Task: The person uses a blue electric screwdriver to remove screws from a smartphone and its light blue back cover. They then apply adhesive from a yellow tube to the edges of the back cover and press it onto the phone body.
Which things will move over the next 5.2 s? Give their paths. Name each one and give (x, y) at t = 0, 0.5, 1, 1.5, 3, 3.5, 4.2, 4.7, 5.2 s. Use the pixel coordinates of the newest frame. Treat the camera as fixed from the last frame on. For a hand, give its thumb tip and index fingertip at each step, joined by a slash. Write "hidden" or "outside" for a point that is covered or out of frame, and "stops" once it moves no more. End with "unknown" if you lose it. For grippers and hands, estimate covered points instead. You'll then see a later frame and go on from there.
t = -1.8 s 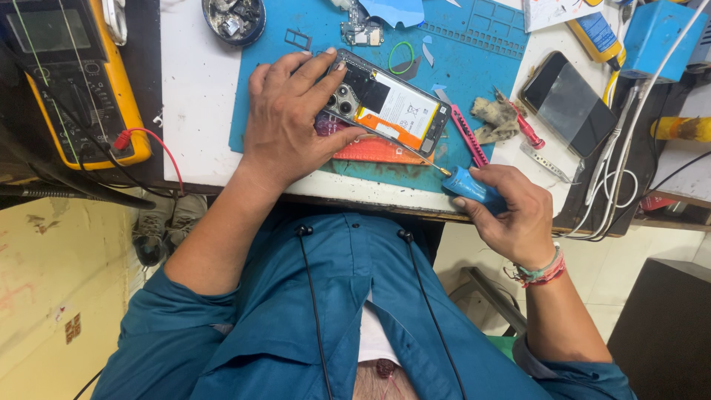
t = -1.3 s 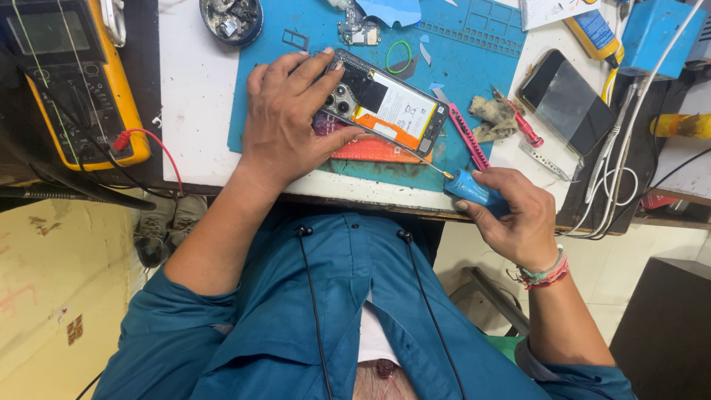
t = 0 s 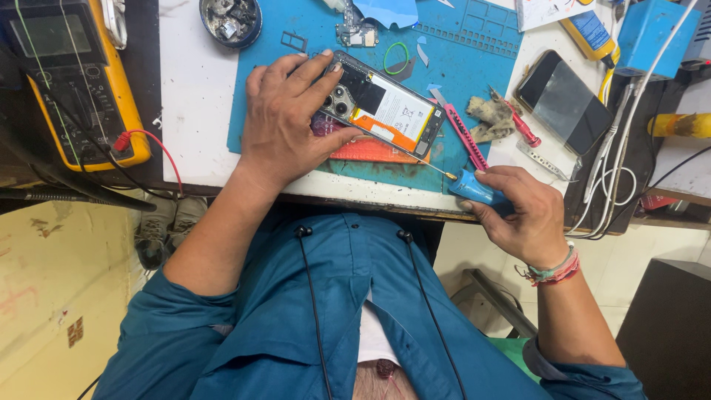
blue electric screwdriver: (480, 192) (477, 189) (501, 199) (516, 185) (489, 117) (495, 133) stops
smartphone with exposed battery: hidden (377, 104) (382, 105) (383, 105) (389, 116) (371, 120) (370, 117) (411, 133) (411, 133)
light blue phone back cover: (387, 10) (387, 10) (387, 10) (387, 10) (387, 10) (387, 10) outside (422, 1) (349, 98)
right hand: (464, 204)/(481, 177) (462, 200)/(476, 174) (486, 212)/(499, 184) (501, 193)/(520, 168) (429, 119)/(450, 83) (376, 111)/(401, 68) outside outside/(473, 10) (423, 118)/(399, 131)

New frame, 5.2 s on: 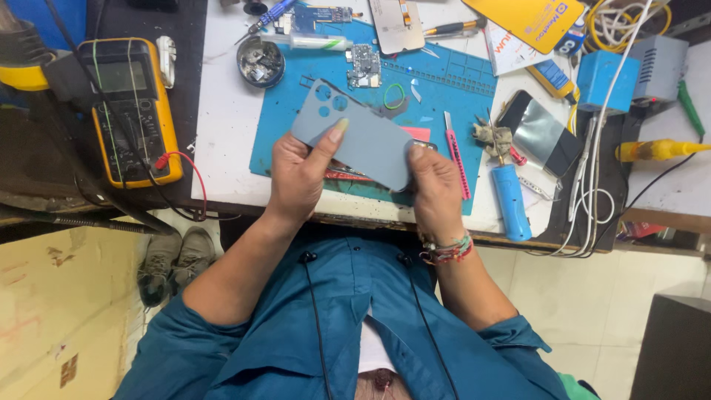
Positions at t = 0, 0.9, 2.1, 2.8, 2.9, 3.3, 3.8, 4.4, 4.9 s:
blue electric screwdriver: (510, 200) (534, 185) (405, 204) (396, 211) (395, 213) (393, 214) (390, 217) (437, 211) (396, 221)
light blue phone back cover: (355, 136) (363, 154) (373, 152) (373, 149) (373, 150) (374, 150) (374, 152) (326, 132) (363, 126)
left hand: (340, 131)/(350, 121) (333, 161)/(352, 151) (356, 171)/(371, 159) (356, 171)/(372, 160) (356, 171)/(372, 161) (356, 170)/(371, 159) (357, 169)/(371, 157) (316, 150)/(321, 139) (351, 196)/(363, 133)
right hand: (418, 152)/(398, 163) (509, 185)/(535, 179) (392, 212)/(411, 192) (381, 221)/(401, 196) (380, 222)/(400, 197) (379, 227)/(396, 201) (374, 229)/(393, 203) (421, 222)/(442, 195) (394, 227)/(386, 195)

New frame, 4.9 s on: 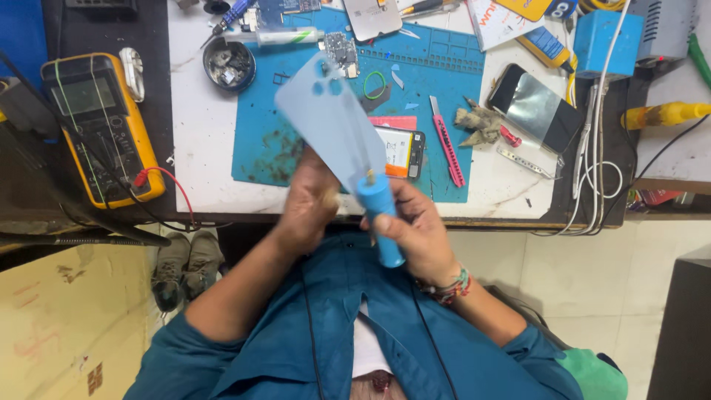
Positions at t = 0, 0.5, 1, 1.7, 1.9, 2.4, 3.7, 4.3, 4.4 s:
blue electric screwdriver: (381, 217) (379, 227) (374, 223) (369, 221) (374, 218) (366, 219) (360, 225) (498, 107) (494, 107)
light blue phone back cover: (331, 122) (319, 121) (259, 115) (250, 111) (248, 110) (261, 113) (261, 113) (251, 118) (281, 122)
left hand: (324, 198)/(335, 129) (309, 129)/(363, 100) (212, 126)/(292, 80) (199, 118)/(281, 75) (199, 119)/(281, 75) (212, 116)/(298, 83) (202, 123)/(294, 83) (243, 114)/(269, 103) (280, 124)/(292, 111)
right hand: (379, 223)/(370, 190) (381, 239)/(379, 201) (373, 232)/(388, 203) (371, 233)/(388, 207) (374, 228)/(394, 203) (369, 231)/(387, 205) (366, 239)/(379, 212) (485, 126)/(508, 110) (433, 167)/(444, 144)

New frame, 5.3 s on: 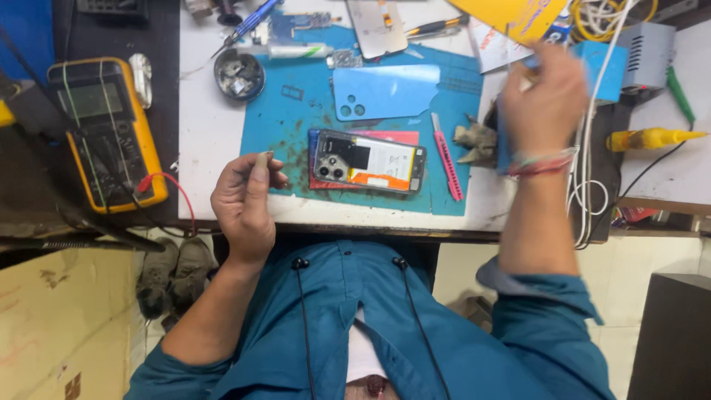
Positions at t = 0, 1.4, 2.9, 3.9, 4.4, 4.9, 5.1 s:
yellow and blue adhesive tube: (530, 76) (340, 196) (455, 150) (350, 154) (315, 169) (329, 197) (359, 193)
left hand: (260, 165)/(268, 157) (207, 134)/(222, 153) (365, 208)/(339, 216) (316, 187)/(278, 185) (317, 188)/(280, 186) (311, 189)/(283, 188) (318, 188)/(283, 188)
right hand: (523, 72)/(532, 48) (362, 208)/(359, 190) (459, 147)/(467, 137) (363, 152)/(370, 138) (351, 179)/(334, 156) (345, 202)/(346, 185) (375, 198)/(378, 183)

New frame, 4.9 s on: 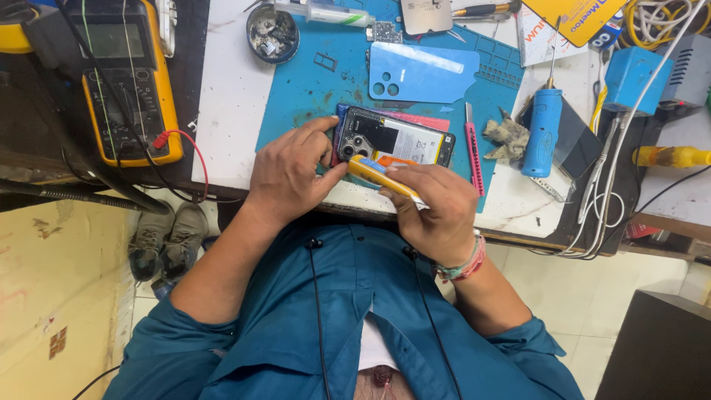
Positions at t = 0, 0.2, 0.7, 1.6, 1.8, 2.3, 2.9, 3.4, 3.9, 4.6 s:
yellow and blue adhesive tube: (386, 179) (412, 179) (492, 197) (504, 187) (456, 181) (414, 184) (412, 185) (413, 186) (415, 185) (414, 191)
left hand: (345, 168)/(318, 162) (352, 167)/(318, 163) (352, 167)/(321, 167) (344, 165)/(316, 165) (285, 126)/(311, 140) (323, 140)/(343, 139) (324, 141)/(343, 140) (324, 140)/(343, 141) (325, 139)/(344, 138) (344, 149)/(369, 130)
right hand: (384, 186)/(389, 169) (415, 187)/(422, 171) (489, 197)/(500, 185) (509, 183)/(512, 172) (483, 187)/(475, 161) (434, 185)/(419, 165) (431, 188)/(418, 166) (431, 189)/(420, 167) (434, 187)/(419, 166) (425, 208)/(429, 177)

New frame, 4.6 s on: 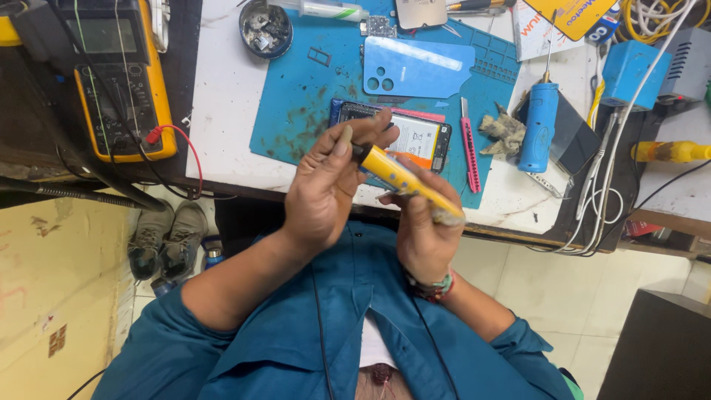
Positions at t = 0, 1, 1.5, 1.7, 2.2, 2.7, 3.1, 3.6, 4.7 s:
light blue phone back cover: (418, 68) (422, 71) (390, 129) (389, 132) (388, 133) (389, 130) (401, 137) (401, 139) (386, 128)
yellow and blue adhesive tube: (411, 183) (249, 70) stops
small light blue cover shard: hidden (436, 78) (436, 78) (436, 78) (436, 78) (436, 78) (436, 78) (436, 82) (424, 163)
left hand: (340, 140)/(365, 121) (290, 131)/(288, 110) (316, 154)/(323, 137) (321, 159)/(329, 145) (330, 165)/(337, 146) (384, 196)/(388, 137) (401, 196)/(393, 140) (394, 173)/(392, 134) (404, 173)/(399, 163)
right hand: (422, 200)/(426, 170) (435, 106)/(438, 52) (401, 166)/(401, 127) (399, 168)/(398, 129) (393, 168)/(399, 130) (393, 165)/(398, 133) (453, 91)/(461, 81) (438, 89)/(442, 78) (442, 174)/(435, 164)

